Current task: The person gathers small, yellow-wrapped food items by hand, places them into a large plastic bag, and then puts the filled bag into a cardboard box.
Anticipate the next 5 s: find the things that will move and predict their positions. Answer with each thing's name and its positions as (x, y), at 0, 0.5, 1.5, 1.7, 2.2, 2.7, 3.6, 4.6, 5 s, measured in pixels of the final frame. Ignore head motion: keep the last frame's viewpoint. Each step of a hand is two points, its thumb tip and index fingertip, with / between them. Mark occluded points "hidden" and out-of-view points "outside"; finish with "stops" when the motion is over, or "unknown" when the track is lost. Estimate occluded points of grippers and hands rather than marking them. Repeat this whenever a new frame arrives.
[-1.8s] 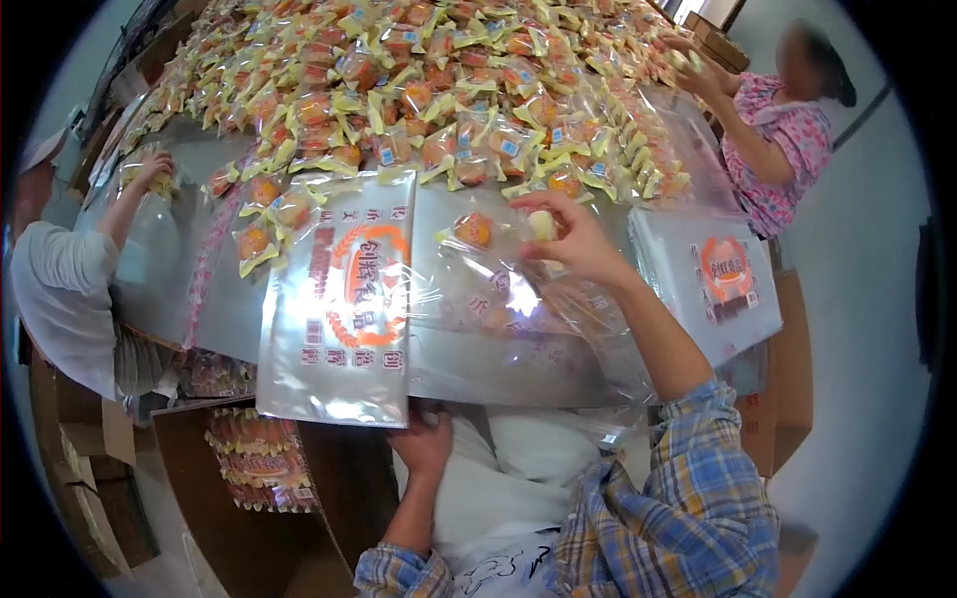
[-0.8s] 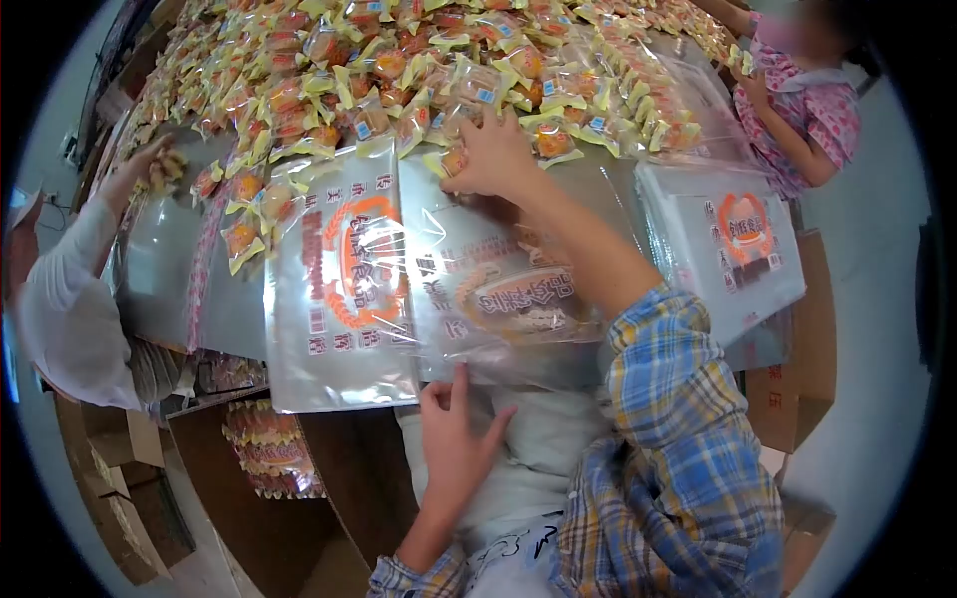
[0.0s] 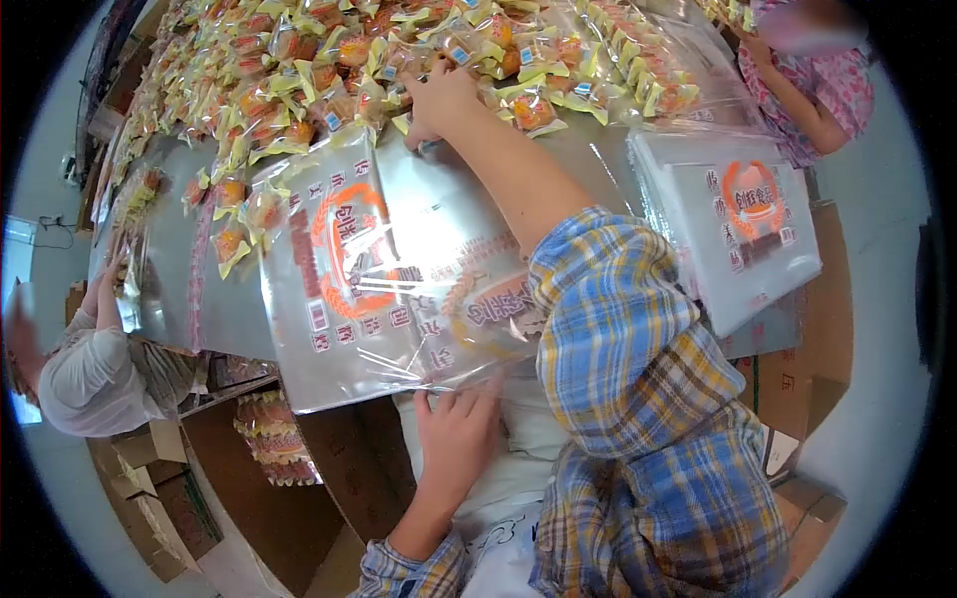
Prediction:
large clear printed plastic bag: (493, 305) (486, 271) (492, 256) (481, 274) (488, 284) (491, 329) (493, 360) (450, 199) (432, 217)
left hand: (491, 408)/(494, 374) (500, 383)/(475, 331) (444, 319)/(373, 275) (414, 339)/(372, 321) (437, 369)/(397, 326) (342, 348)/(382, 311) (453, 350)/(447, 327) (420, 233)/(405, 206) (425, 339)/(415, 311)
right hand: (414, 147)/(411, 73) (411, 140)/(416, 71) (405, 129)/(407, 69) (403, 129)/(408, 71) (402, 129)/(407, 67) (401, 144)/(409, 75) (405, 139)/(405, 70) (416, 53)/(384, 12) (431, 60)/(410, 19)

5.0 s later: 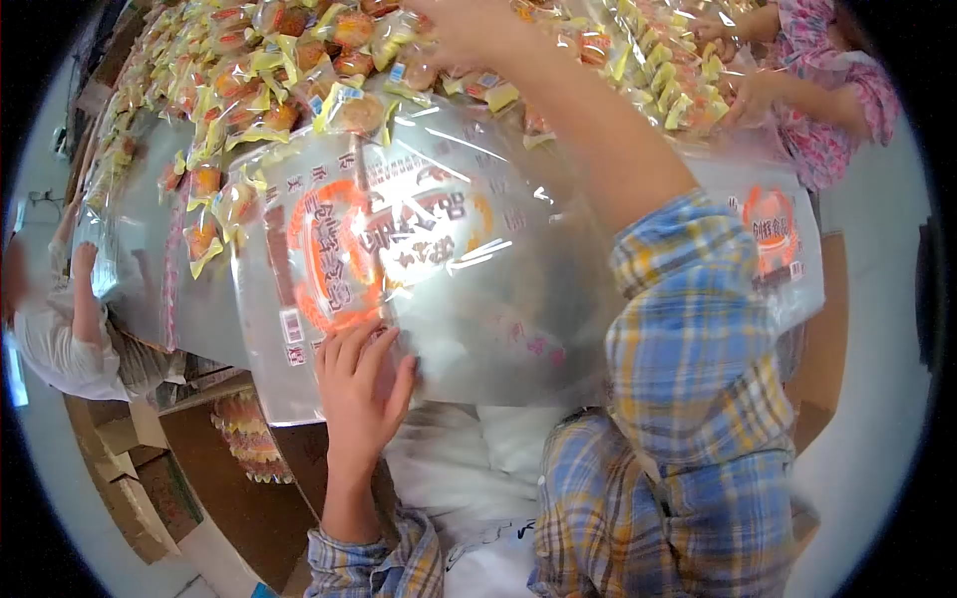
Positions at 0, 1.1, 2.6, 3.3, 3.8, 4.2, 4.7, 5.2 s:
large clear printed plastic bag: (416, 224) (419, 229) (404, 259) (407, 289) (437, 297) (428, 259) (458, 292) (451, 286)
bunch of yellow-wrapped cakes: hidden hidden (649, 119) (650, 136) (567, 175) (586, 239) (511, 88) (386, 4)
left hand: (403, 362)/(392, 332) (401, 361)/(386, 339) (407, 448)/(403, 421) (409, 469)/(407, 451) (443, 477)/(436, 466) (451, 448)/(418, 409) (425, 466)/(421, 449) (447, 473)/(440, 457)
right hand: (428, 40)/outside (431, 31)/outside (648, 113)/(655, 69) (672, 96)/(651, 103) (580, 127)/(560, 129) (579, 197)/(561, 189) (498, 84)/(512, 58) (379, 45)/outside

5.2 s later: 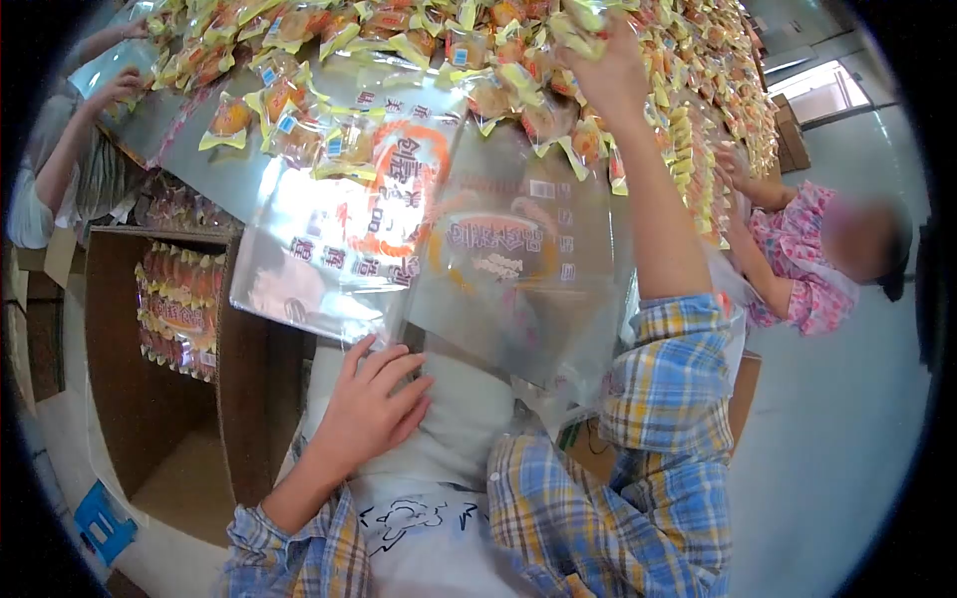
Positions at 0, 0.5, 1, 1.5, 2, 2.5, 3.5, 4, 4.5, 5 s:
large clear printed plastic bag: (493, 242) (483, 244) (487, 258) (499, 265) (504, 274) (516, 313) (489, 329) (498, 312) (498, 341) (601, 384)
bunch of yellow-wrapped cakes: (580, 33) (625, 254) (625, 259) (646, 389) (603, 421) (501, 477) (500, 346) (488, 341) (559, 245) (651, 368)
left hand: (421, 402)/(425, 383) (387, 401)/(399, 366) (399, 403)/(420, 382) (417, 360)/(429, 323) (424, 385)/(453, 358) (453, 387)/(469, 371) (499, 435)/(526, 421) (462, 426)/(490, 416) (491, 473)/(502, 480) (486, 461)/(451, 398)
right hand: (556, 53)/(600, 12) (641, 277)/(639, 224) (616, 284)/(638, 235) (619, 400)/(671, 366) (578, 436)/(619, 402) (498, 479)/(492, 477) (523, 371)/(511, 328) (510, 365)/(498, 326) (529, 273)/(580, 227) (639, 362)/(678, 361)

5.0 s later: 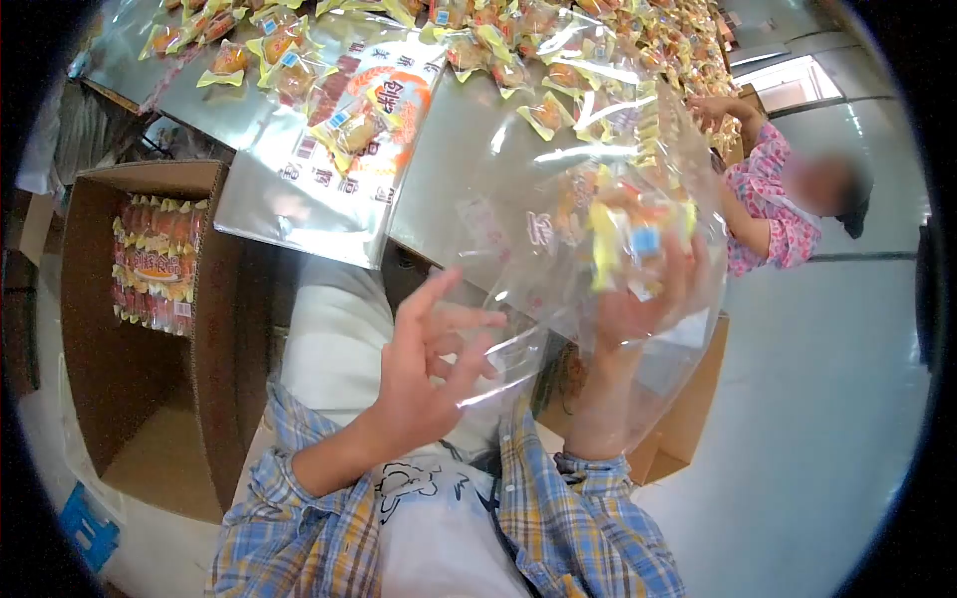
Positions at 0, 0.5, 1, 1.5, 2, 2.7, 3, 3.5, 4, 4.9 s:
large clear printed plastic bag: (591, 247) (502, 203) (488, 225) (487, 230) (490, 228) (484, 225) (482, 231) (477, 226) (481, 220) (471, 232)
bunch of yellow-wrapped cakes: (636, 242) (523, 212) (511, 220) (502, 214) (489, 229) (474, 232) (473, 228) (467, 220) (432, 196) (351, 193)
left hand: (481, 345)/(441, 268) (450, 331)/(396, 254) (431, 347)/(359, 273) (453, 382)/(456, 323) (398, 244)/(357, 208) (345, 225)/(321, 204) (373, 226)/(327, 191) (325, 180)/(310, 153) (338, 180)/(344, 164) (330, 204)/(314, 190)
right hand: (623, 242)/(660, 226) (513, 240)/(526, 199) (453, 235)/(466, 207) (424, 218)/(443, 171) (405, 272)/(420, 204) (397, 266)/(397, 204) (381, 256)/(374, 200) (360, 252)/(365, 177) (359, 200)/(379, 151) (378, 237)/(397, 186)

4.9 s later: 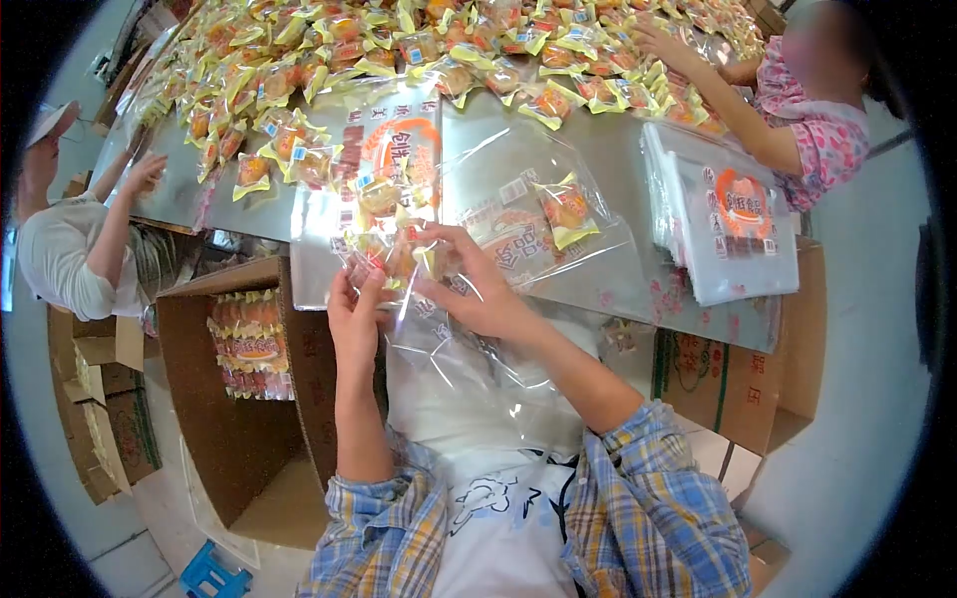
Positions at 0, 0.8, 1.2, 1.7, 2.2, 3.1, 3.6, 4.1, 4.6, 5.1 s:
large clear printed plastic bag: (505, 257) (531, 252) (522, 249) (518, 244) (510, 237) (499, 242) (499, 242) (495, 230) stops
bunch of yellow-wrapped cakes: (392, 254) (444, 238) (412, 230) (397, 216) (391, 212) (395, 217) (399, 212) (387, 212) (388, 200) (388, 200)
left hand: (376, 269)/(363, 257) (446, 251)/(411, 227) (418, 253)/(372, 226) (378, 256)/(367, 230) (377, 253)/(353, 226) (354, 302)/(328, 282) (334, 392)/(331, 386) (361, 244)/(341, 219) (324, 258)/(318, 238) (413, 356)/(375, 326)
right hand: (423, 287)/(426, 238) (460, 268)/(465, 211) (444, 262)/(430, 211) (404, 262)/(402, 229) (404, 244)/(416, 204) (548, 223)/(558, 190) (447, 214)/(466, 184) (419, 215)/(427, 175) (442, 236)/(439, 190) (581, 180)/(581, 157)

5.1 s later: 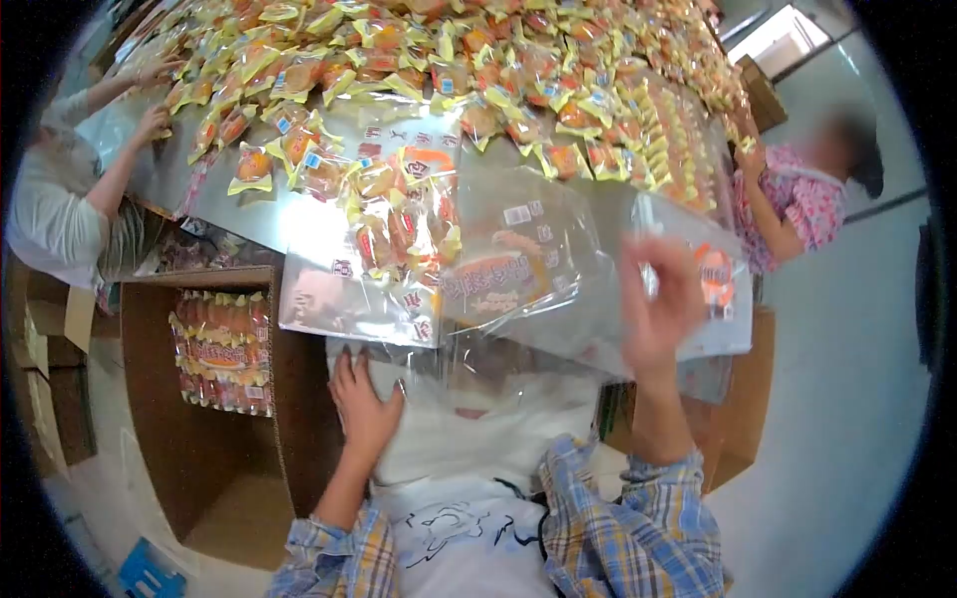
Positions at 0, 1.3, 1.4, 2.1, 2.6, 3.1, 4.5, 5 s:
large clear printed plastic bag: (487, 272) (487, 272) (487, 272) (495, 269) (491, 273) (486, 266) (459, 264) (454, 254)
yellow-wrapped cake: hidden (543, 394) (545, 379) (528, 372) (537, 278) (516, 237) (465, 222) (438, 232)
left hand: (395, 387)/(359, 353) (358, 403)/(350, 394) (419, 472)/(421, 473) (503, 369)/(487, 319) (518, 396)/(472, 317) (498, 318)/(469, 268) (424, 243)/(407, 208) (416, 248)/(406, 211)
right hand: (621, 267)/(628, 249) (557, 387)/(554, 340) (562, 383)/(563, 338) (536, 398)/(541, 343) (513, 293)/(535, 255) (525, 244)/(513, 230) (459, 226)/(481, 203) (434, 247)/(451, 211)

